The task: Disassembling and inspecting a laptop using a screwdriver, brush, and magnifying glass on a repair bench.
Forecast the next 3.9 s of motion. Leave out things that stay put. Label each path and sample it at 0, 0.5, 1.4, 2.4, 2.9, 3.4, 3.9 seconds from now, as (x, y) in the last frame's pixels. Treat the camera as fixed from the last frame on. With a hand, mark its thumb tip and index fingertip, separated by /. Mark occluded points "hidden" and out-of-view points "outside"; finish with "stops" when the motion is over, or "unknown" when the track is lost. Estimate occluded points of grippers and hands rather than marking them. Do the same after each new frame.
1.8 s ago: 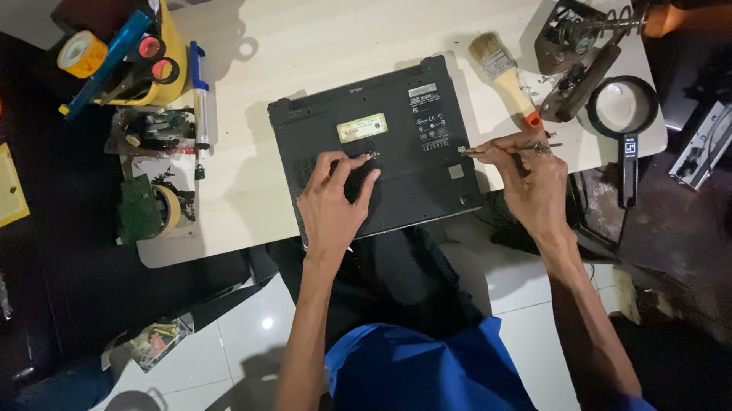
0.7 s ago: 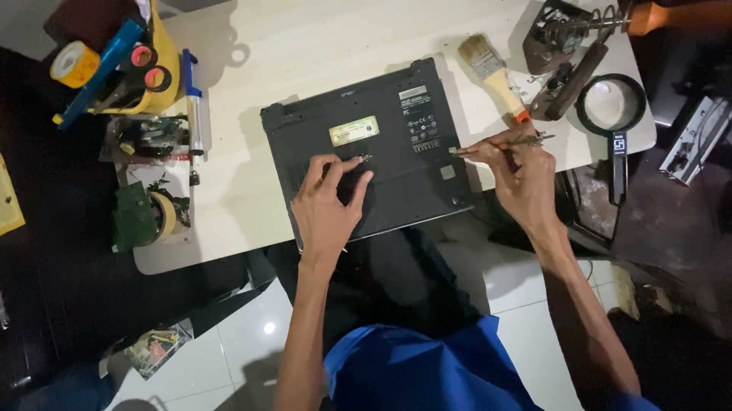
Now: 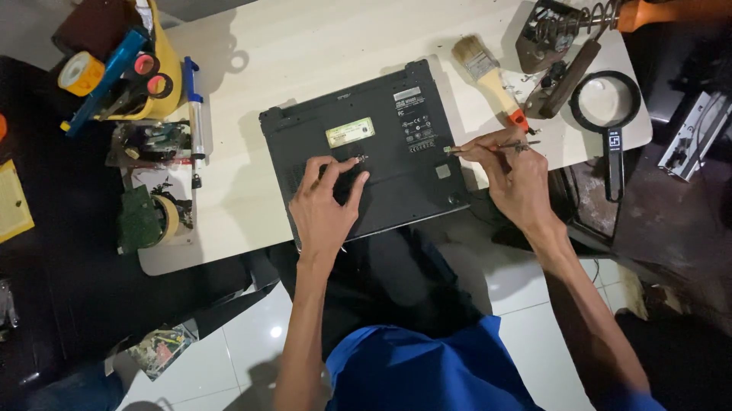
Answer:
small thin metal screwdriver: (496, 147) (497, 146) (499, 154) (496, 157) (503, 158) stops
right hand: (472, 148)/(473, 149) (468, 147)/(470, 153) (484, 150)/(489, 153) (470, 152)/(465, 157) (486, 149)/(488, 154) (479, 150)/(484, 158) (490, 155)/(490, 161)

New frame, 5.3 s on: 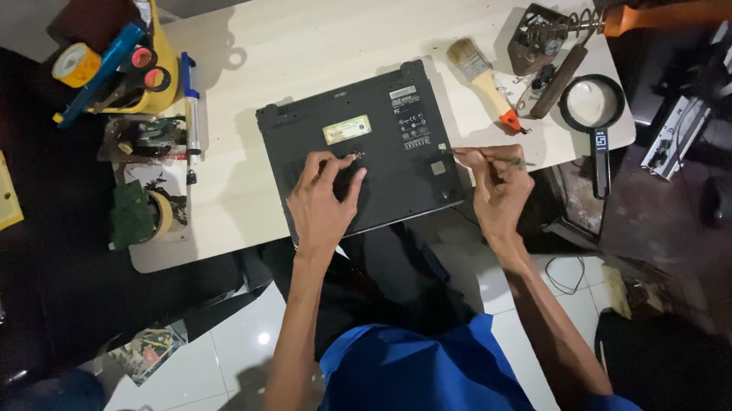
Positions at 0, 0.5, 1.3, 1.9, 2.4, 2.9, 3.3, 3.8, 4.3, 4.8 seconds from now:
small thin metal screwdriver: (492, 159) (494, 152) (495, 154) (496, 154) (495, 148) (492, 139) (494, 150) (492, 154) (494, 149) (494, 155)
right hand: (472, 150)/(479, 157) (481, 152)/(482, 161) (476, 147)/(477, 152) (474, 148)/(477, 154) (473, 139)/(474, 138) (478, 138)/(477, 140) (474, 143)/(479, 144) (464, 146)/(473, 150) (473, 138)/(481, 148) (478, 140)/(483, 149)

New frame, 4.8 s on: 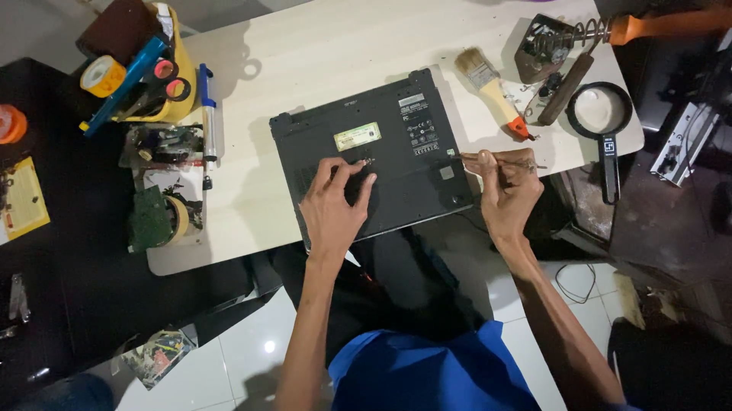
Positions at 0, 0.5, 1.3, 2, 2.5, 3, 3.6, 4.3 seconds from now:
small thin metal screwdriver: (502, 162) (501, 166) (500, 160) (545, 210) (544, 207) (501, 148) (499, 161) (499, 161)
left hand: (374, 175)/(362, 170) (373, 177)/(361, 171) (373, 177)/(361, 171) (476, 210)/(445, 158) (476, 208)/(460, 161) (422, 182)/(418, 159) stops
right hand: (487, 148)/(492, 156) (481, 154)/(484, 166) (480, 156)/(484, 157) (543, 203)/(538, 214) (543, 200)/(542, 207) (490, 148)/(492, 149) (480, 150)/(492, 158) (482, 154)/(484, 162)

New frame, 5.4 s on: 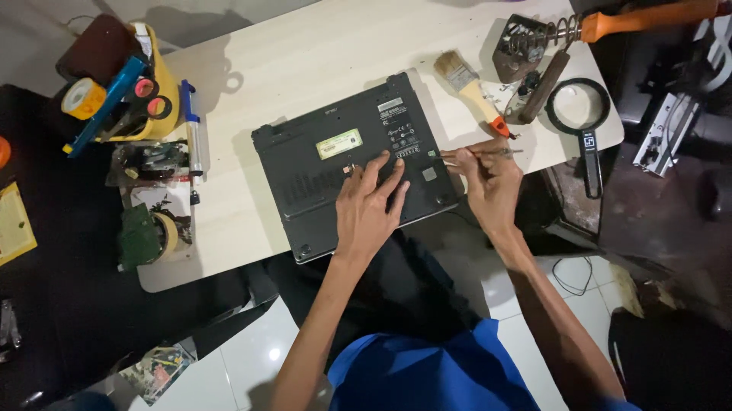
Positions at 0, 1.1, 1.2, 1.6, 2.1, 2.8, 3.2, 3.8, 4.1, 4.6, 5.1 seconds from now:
small thin metal screwdriver: (480, 154) (479, 148) (476, 149) (468, 152) (466, 156) (467, 145) (478, 156) (477, 171) (476, 173) (474, 179) (478, 169)
right hand: (452, 152)/(460, 151) (450, 156)/(453, 155) (444, 156)/(451, 153) (448, 161)/(442, 153) (443, 169)/(441, 166) (447, 154)/(447, 152) (452, 155)/(466, 155) (453, 159)/(463, 163) (448, 158)/(459, 169) (448, 162)/(455, 174) (462, 161)/(464, 162)

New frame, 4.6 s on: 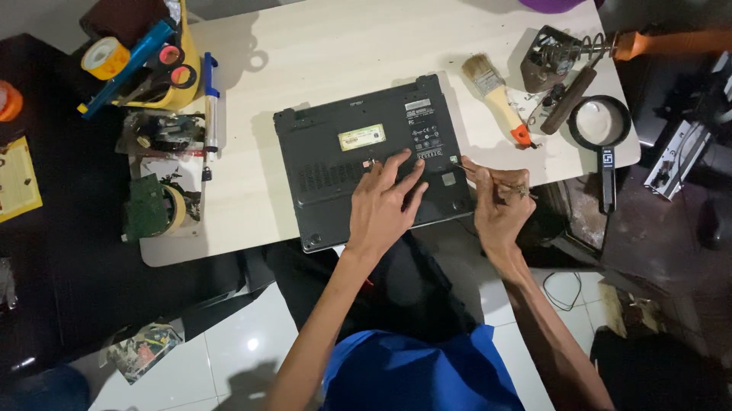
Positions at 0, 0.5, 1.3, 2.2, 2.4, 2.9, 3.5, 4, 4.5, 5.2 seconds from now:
small thin metal screwdriver: (498, 183) (501, 173) (500, 168) (501, 168) (498, 170) (497, 171) (495, 173) (491, 177) (503, 168) (575, 215)
left hand: (424, 182)/(422, 164) (425, 184)/(423, 165) (426, 185)/(423, 165) (425, 183)/(423, 167) (425, 183)/(423, 166) (425, 184)/(423, 166) (423, 184)/(423, 167) (425, 184)/(423, 170) (429, 185)/(420, 161) (493, 246)/(525, 211)
right hand: (473, 163)/(478, 176) (486, 163)/(487, 165) (476, 164)/(480, 163) (474, 166)/(479, 164) (473, 164)/(479, 159) (469, 166)/(475, 160) (469, 167)/(471, 163) (464, 171)/(470, 168) (497, 164)/(493, 168) (579, 207)/(559, 214)

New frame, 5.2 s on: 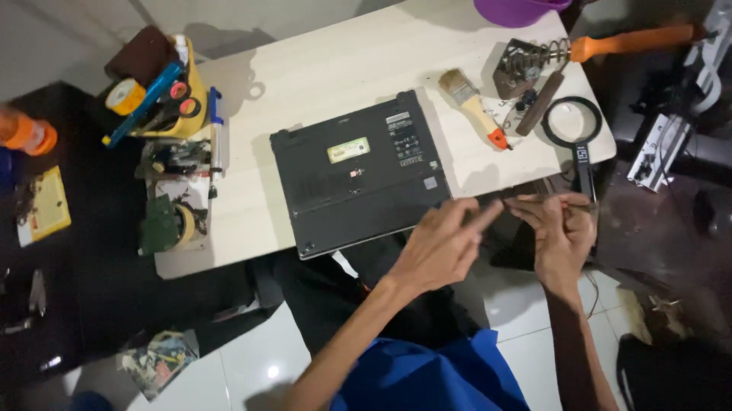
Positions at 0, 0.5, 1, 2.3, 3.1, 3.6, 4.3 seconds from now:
small thin metal screwdriver: (547, 204) (501, 204) (474, 212) (449, 202) (448, 203) (463, 173) (446, 151)
left hand: (474, 241)/(498, 204) (454, 234)/(448, 190) (444, 239)/(442, 182) (445, 208)/(439, 171) (449, 206)/(449, 199) (398, 171)/(399, 156) (415, 157)/(422, 150)
right hand: (549, 197)/(533, 205) (488, 204)/(491, 207) (453, 219)/(460, 212) (465, 203)/(457, 195) (451, 216)/(451, 209) (471, 186)/(471, 170) (437, 152)/(450, 136)

